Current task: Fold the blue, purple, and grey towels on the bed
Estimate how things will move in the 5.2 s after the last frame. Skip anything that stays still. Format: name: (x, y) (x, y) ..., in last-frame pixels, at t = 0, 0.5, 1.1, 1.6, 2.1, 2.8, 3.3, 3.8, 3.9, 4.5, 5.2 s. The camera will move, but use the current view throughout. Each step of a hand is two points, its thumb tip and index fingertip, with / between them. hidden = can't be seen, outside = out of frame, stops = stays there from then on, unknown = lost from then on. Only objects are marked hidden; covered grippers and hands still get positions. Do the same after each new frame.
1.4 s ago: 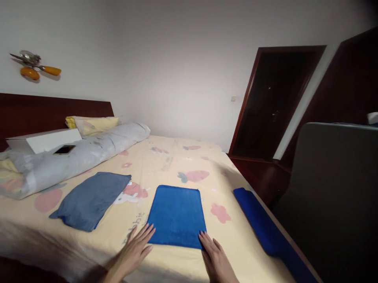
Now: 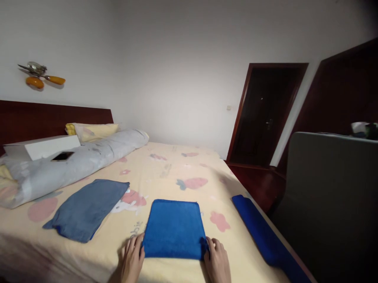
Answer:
left hand: (139, 246)/(144, 235) (166, 260)/(170, 241) (164, 261)/(170, 241) (165, 261)/(170, 241) (165, 260)/(170, 241) (142, 257)/(155, 243) (138, 252)/(150, 245) (140, 240)/(144, 230) (139, 239)/(143, 229) (165, 252)/(171, 235) (140, 247)/(156, 236)
right hand: (209, 250)/(204, 239) (191, 261)/(188, 242) (192, 260)/(191, 242) (192, 261)/(191, 243) (192, 261)/(191, 242) (203, 256)/(197, 246) (207, 253)/(200, 247) unknown

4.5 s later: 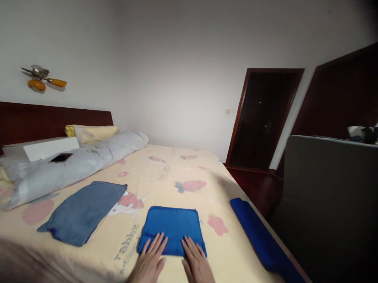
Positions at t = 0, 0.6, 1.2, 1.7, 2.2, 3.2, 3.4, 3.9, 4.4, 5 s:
bright blue towel: (172, 231) (173, 232) (172, 232) (172, 231) (171, 232) (172, 234) (171, 234) (171, 233) (171, 222) (171, 220)
left hand: (162, 257)/(169, 239) (137, 251)/(153, 240) (140, 239)/(146, 231) (165, 252)/(172, 233) (138, 246)/(152, 231) (152, 239)/(160, 224) (166, 247)/(173, 229) (142, 242)/(153, 227) (147, 220)/(149, 216) (166, 227)/(169, 213)
right hand: (185, 260)/(181, 241) (205, 254)/(199, 243) (203, 240)/(202, 239) (183, 253)/(177, 235) (202, 251)/(195, 234) (191, 237)/(187, 226) (178, 246)/(174, 229) (198, 239)/(192, 227) (196, 218)/(195, 218) (177, 227)/(176, 213)

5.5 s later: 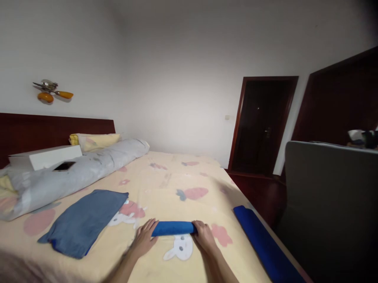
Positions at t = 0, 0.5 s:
bright blue towel: (173, 228) (189, 232)
left hand: (153, 239)/(158, 222) (184, 271)/(182, 259)
right hand: (197, 233)/(191, 225) (196, 207)/(191, 200)

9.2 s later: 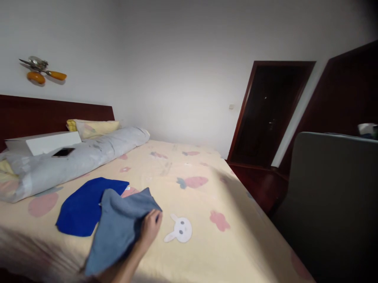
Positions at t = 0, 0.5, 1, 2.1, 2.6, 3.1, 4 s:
grey-blue towel: (120, 226) (176, 247) (184, 243) (189, 241) (188, 238) (184, 233) (184, 232)
left hand: (159, 213)/(161, 221) (166, 215)/(168, 211) (161, 231)/(162, 228) (170, 219)/(169, 217) (136, 205)/(138, 206) (123, 212)/(124, 208) (138, 198)/(136, 195)

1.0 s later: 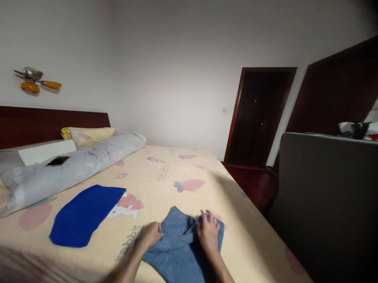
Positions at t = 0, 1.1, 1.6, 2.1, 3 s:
grey-blue towel: (182, 245) (187, 244) (186, 240) (182, 236) (183, 235)
left hand: (160, 235)/(160, 232) (168, 223)/(167, 221) (133, 211)/(135, 212) (120, 219)/(122, 214) (136, 204)/(134, 201)
right hand: (200, 223)/(199, 213) (207, 235)/(206, 235) (240, 234)/(236, 233) (246, 233)/(243, 227) unknown

